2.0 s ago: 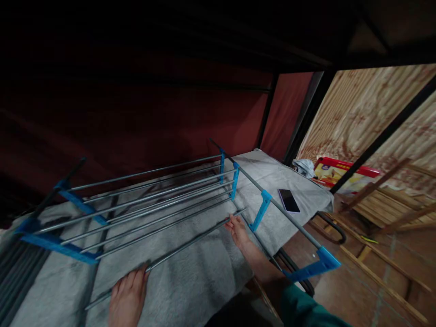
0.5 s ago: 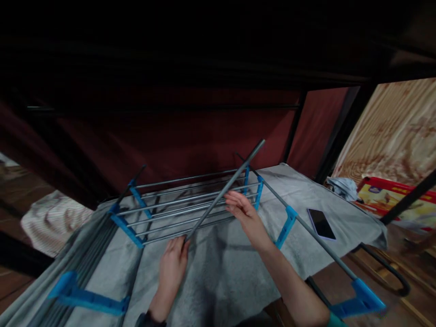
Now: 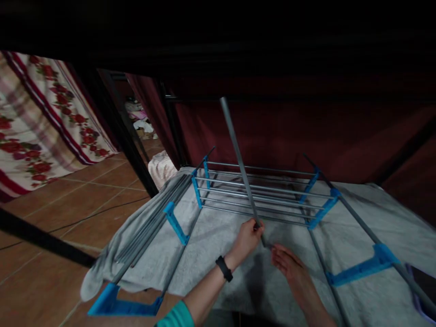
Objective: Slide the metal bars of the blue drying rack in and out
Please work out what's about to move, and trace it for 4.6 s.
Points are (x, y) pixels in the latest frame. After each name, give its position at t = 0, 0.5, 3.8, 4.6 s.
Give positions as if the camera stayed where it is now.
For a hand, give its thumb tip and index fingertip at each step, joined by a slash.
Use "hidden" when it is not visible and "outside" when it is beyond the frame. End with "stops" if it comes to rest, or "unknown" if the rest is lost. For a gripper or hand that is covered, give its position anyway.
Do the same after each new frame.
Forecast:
gray metal rod: (246, 182) (229, 209) (247, 237) (244, 234)
left hand: (263, 229)/(264, 230) (284, 243)/(282, 241) (207, 226)/(206, 225) (206, 221)/(203, 222)
right hand: (280, 250)/(276, 247) (292, 253)/(288, 245) (312, 246)/(313, 255) (311, 245)/(311, 252)

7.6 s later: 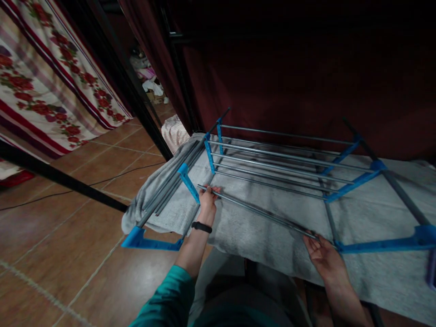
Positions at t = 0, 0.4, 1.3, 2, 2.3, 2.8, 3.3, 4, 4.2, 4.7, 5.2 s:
gray metal rod: (256, 210) (260, 208) (259, 195) (240, 184) (236, 183) (232, 181) (227, 178) (220, 175) (218, 173) (225, 160) (234, 148)
left hand: (211, 187)/(208, 186) (215, 188)/(213, 188) (229, 169)/(231, 173) (225, 165)/(228, 168) (231, 171)/(230, 169) (238, 178)/(236, 175) (244, 185)/(241, 181) (248, 198)/(244, 192) (251, 202)/(246, 194) (257, 215)/(254, 206) (248, 225)/(247, 214)
right hand: (316, 237)/(319, 235) (311, 230)/(313, 228) (305, 224)/(307, 220) (309, 240)/(310, 239) (301, 240)/(303, 241) (296, 241)/(298, 239) (285, 229)/(281, 236) (271, 231)/(268, 236) (269, 228)/(264, 234) unknown

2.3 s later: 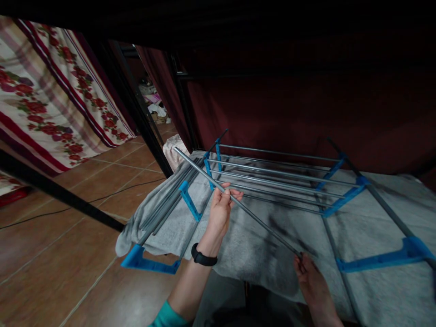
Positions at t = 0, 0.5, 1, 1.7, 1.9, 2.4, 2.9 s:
gray metal rod: (234, 200) (231, 197) (225, 195) (220, 192) (217, 190) (224, 178) (232, 166)
left hand: (230, 188)/(229, 186) (237, 195)/(235, 192) (242, 201)/(239, 198) (246, 214)/(243, 208) (249, 218)/(244, 210) (255, 232)/(252, 222) (248, 242)/(246, 231)
right hand: (303, 259)/(306, 260) (298, 260)/(300, 258) (286, 247)/(282, 255) (271, 249)/(268, 255) (268, 245)/(265, 253) unknown

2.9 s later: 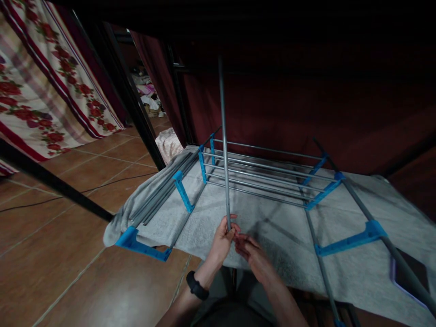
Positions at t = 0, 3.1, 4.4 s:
gray metal rod: (225, 159) (229, 206) (238, 197)
left hand: (237, 229)/(236, 219) (199, 178)/(198, 176) (228, 175)/(225, 174)
right hand: (242, 240)/(241, 238) (295, 253)/(295, 253) (295, 259)/(295, 254)

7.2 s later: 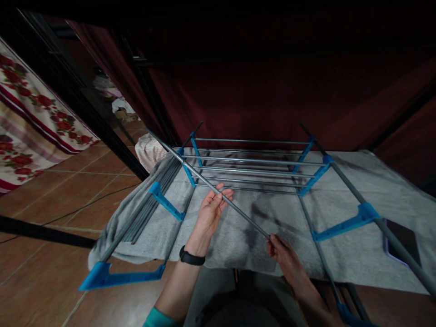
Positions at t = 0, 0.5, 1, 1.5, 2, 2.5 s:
gray metal rod: (215, 190) (212, 187) (208, 185) (202, 180) (198, 179) (193, 169)
left hand: (224, 193)/(223, 186) (227, 195)/(226, 189) (225, 195)/(221, 189) (232, 202)/(228, 194) (229, 202)/(223, 192) (242, 214)/(236, 203)
right hand: (271, 235)/(268, 245) (268, 230)/(269, 244) (268, 233)/(265, 232) (261, 228)/(256, 236) (256, 232)/(254, 235) (252, 229)/(247, 236)

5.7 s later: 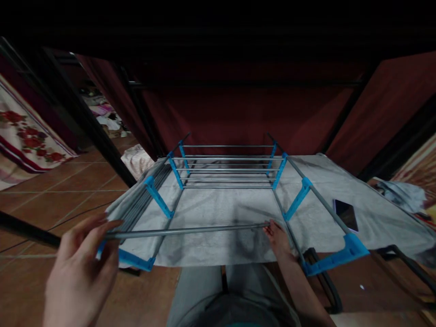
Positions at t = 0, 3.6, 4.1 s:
gray metal rod: (198, 230) (215, 195) (213, 191)
left hand: (123, 236)/(125, 222) (173, 169)/(169, 169) (172, 166)/(168, 165)

